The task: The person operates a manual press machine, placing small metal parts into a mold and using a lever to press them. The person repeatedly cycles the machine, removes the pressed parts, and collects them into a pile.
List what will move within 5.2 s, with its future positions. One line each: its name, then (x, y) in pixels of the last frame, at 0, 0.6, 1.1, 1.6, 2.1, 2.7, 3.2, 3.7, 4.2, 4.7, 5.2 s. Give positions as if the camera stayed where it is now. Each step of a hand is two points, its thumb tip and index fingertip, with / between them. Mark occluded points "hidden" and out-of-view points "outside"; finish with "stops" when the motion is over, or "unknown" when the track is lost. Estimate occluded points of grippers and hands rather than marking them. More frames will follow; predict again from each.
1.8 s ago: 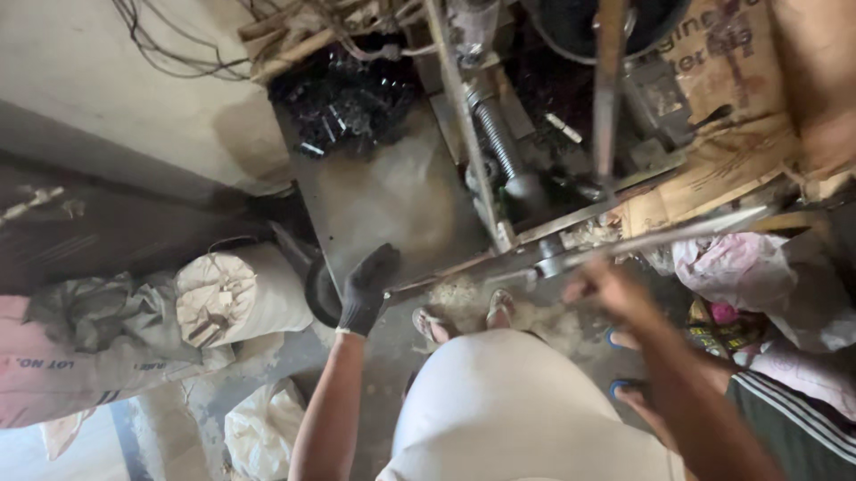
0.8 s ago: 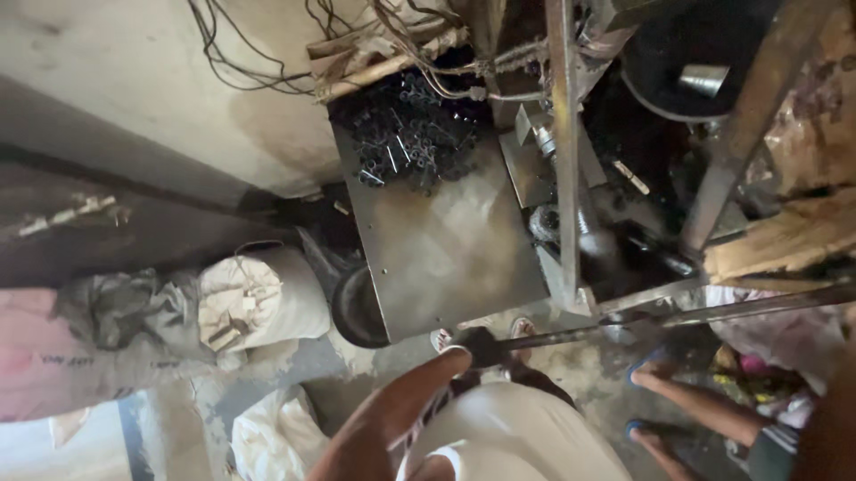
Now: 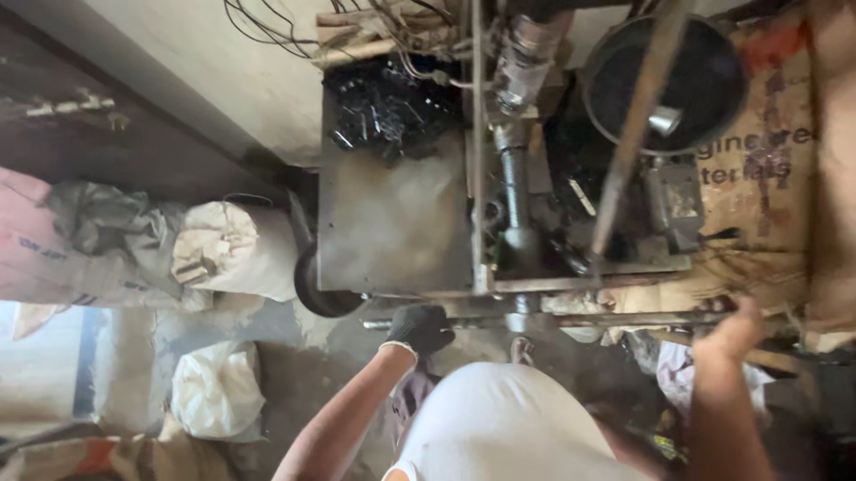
long steel screw handle bar: (555, 321) (545, 321) (534, 328) (539, 327) stops
switch lever with black knob: (724, 234) (715, 221) (666, 194) (675, 189) (677, 191) (674, 186) (678, 185) (681, 187) (689, 192) (703, 202) (685, 243)
left hand: (447, 331)/(438, 327) (464, 328)/(461, 328) (459, 336)/(456, 333) (463, 335)/(458, 335) (469, 340)/(472, 337) (480, 346)/(473, 340) (479, 345)/(475, 338) (479, 346)/(478, 341) (481, 345)/(480, 335) (477, 338)/(474, 328) (462, 332)/(463, 329)
right hand: (739, 289)/(743, 286) (701, 230)/(704, 213) (666, 194)/(669, 177) (670, 192)/(672, 176) (671, 192)/(673, 175) (666, 188)/(671, 170) (669, 188)/(674, 169) (672, 189)/(676, 173) (687, 181)/(679, 173) (706, 178)/(699, 166) (668, 250)/(667, 234)

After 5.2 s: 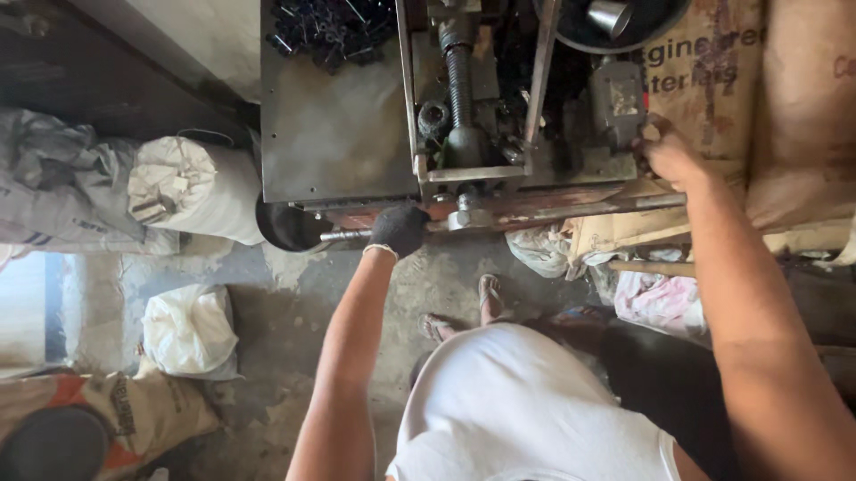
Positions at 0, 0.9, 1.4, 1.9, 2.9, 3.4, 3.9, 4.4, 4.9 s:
long steel screw handle bar: (506, 218) (523, 222) (532, 224) (527, 224) (517, 222) (510, 218) (516, 224) (507, 241) (507, 243)
small steel cup: (609, 16) (609, 16) (609, 16) (609, 16) (609, 16) (609, 16) (609, 16) outside outside
switch lever with black knob: (650, 134) (669, 139) (676, 145) (670, 145) (681, 130) (686, 122) stops
right hand: (634, 143)/(634, 127) (666, 133)/(671, 121) (665, 147)/(666, 133) (665, 147)/(671, 120) unknown

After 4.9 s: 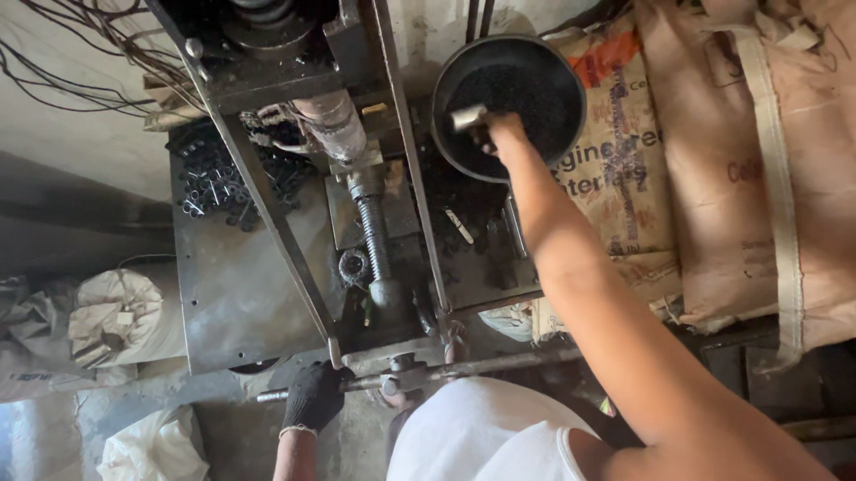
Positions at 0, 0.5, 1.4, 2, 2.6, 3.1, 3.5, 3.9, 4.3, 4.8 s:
long steel screw handle bar: (435, 373) (433, 366) (437, 354) (429, 347) (440, 347) (445, 337) (448, 350) (444, 343) (436, 350) (441, 354)
small steel cup: (469, 119) (513, 114) (412, 51) outside (507, 69) (490, 165) stops
switch lever with black knob: (566, 248) (566, 248) (566, 248) (566, 248) (566, 248) (538, 221) (535, 201) (548, 191) (551, 194) (559, 193)
left hand: (343, 381)/(349, 379) (341, 378)/(350, 373) (346, 378)/(357, 369) (345, 371)/(355, 362) (350, 369)/(359, 363) (353, 356)/(361, 352) (358, 357)/(366, 353) (355, 367)/(365, 362) (351, 369)/(363, 363) (359, 369)/(370, 364)
right hand: (485, 113)/(479, 121) (517, 124)/(520, 121) unknown

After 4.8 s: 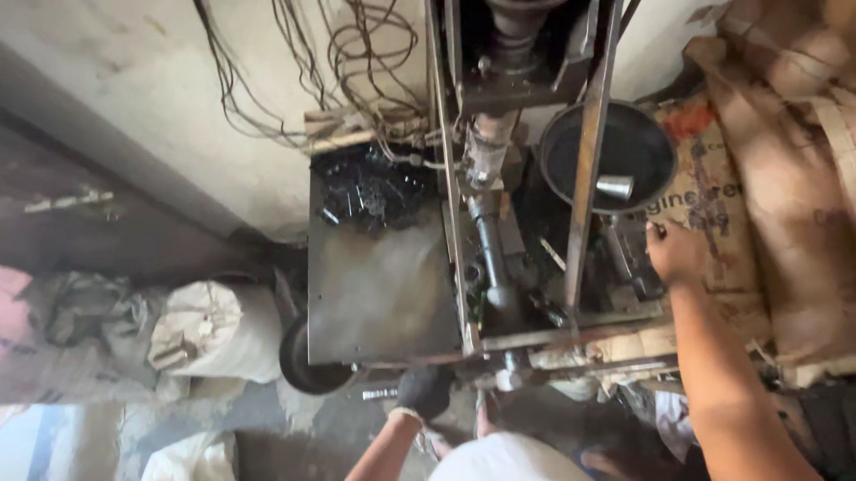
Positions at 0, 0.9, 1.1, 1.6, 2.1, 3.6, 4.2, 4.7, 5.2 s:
long steel screw handle bar: (528, 378) (566, 371) (547, 383) (576, 394) (584, 377) (549, 362) (550, 383) (580, 370) (615, 389)
switch lever with black knob: (657, 231) (690, 276) hidden hidden hidden hidden (699, 286) stops
left hand: (445, 384)/(454, 381) (420, 382)/(433, 378) (422, 387)/(435, 381) (423, 391)/(433, 384) (422, 389)/(435, 380) (413, 385)/(428, 377) (414, 390)/(423, 388) (431, 388)/(419, 389) (443, 392)/(436, 392)
right hand: (648, 223)/(651, 222) (674, 262)/(680, 253) (580, 201)/(578, 190) (527, 195)/(531, 191) (524, 189)/(531, 180) unknown

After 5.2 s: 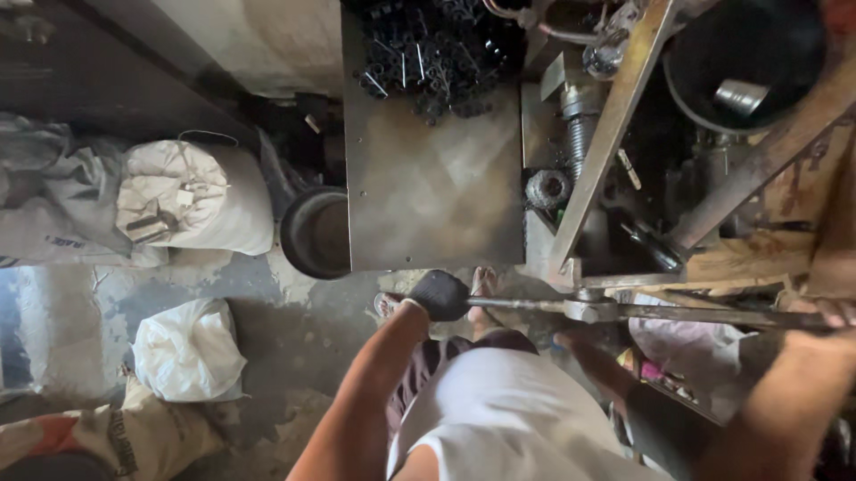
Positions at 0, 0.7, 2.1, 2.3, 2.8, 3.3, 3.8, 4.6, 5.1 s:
long steel screw handle bar: (642, 314) (587, 320) (639, 321) stops
metal mold half with guide pins: (562, 71) (562, 71) (562, 71) (556, 69) (564, 71) (491, 142) (432, 216) (458, 219) (383, 219)
metal mold half with round cavities: hidden hidden hidden hidden hidden (496, 148) (446, 207) (472, 218) (425, 206)
left hand: (464, 305)/(456, 303) (419, 263)/(427, 247) (470, 123)/(467, 126) (503, 99)/(499, 97) (551, 64)/(527, 45) (479, 158)/(467, 114) (447, 237)/(421, 177) (468, 235)/(480, 165) (400, 247)/(371, 174)
right hand: outside (448, 328)/(454, 305) (686, 71)/(681, 68) (615, 51)/(608, 62) (627, 50)/(589, 67) (624, 218)/(602, 209) (607, 220)/(601, 223) (612, 215)/(602, 217) (467, 244)/(467, 238)

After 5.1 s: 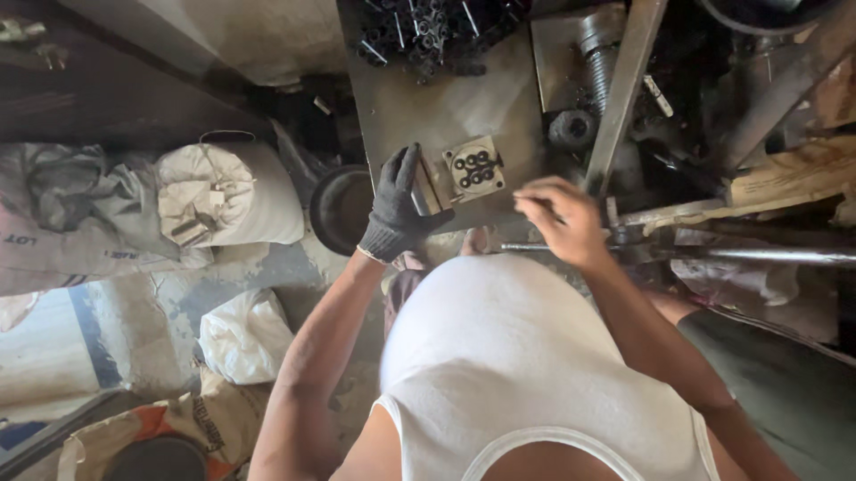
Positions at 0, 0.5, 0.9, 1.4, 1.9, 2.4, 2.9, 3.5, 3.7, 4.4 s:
metal mold half with guide pins: (427, 187) (428, 183) (434, 186) (436, 180) (427, 180) (455, 182) (542, 53) (566, 22) (574, 12) (564, 5)
metal mold half with round cavities: (473, 168) (473, 168) (473, 168) (477, 163) (461, 182) (465, 189) (558, 52) hidden hidden hidden
black molded ring cluster: (473, 168) (477, 169) (512, 77) hidden hidden hidden hidden hidden hidden hidden
left hand: (450, 213)/(416, 142) (445, 224)/(392, 151) (448, 227)/(403, 155) (452, 219)/(412, 152) (439, 221)/(410, 157) (456, 222)/(441, 166) (555, 86)/(524, 56) (588, 10)/(579, 14) (566, 35)/(554, 37) outside
right hand: (522, 203)/(521, 196) (497, 163)/(510, 155) (513, 47)/(526, 57) (517, 185)/(488, 137) (469, 218)/(446, 160) (517, 213)/(525, 162) (667, 159)/(687, 132) (658, 161)/(677, 142) (661, 162)/(667, 149) (457, 72)/outside

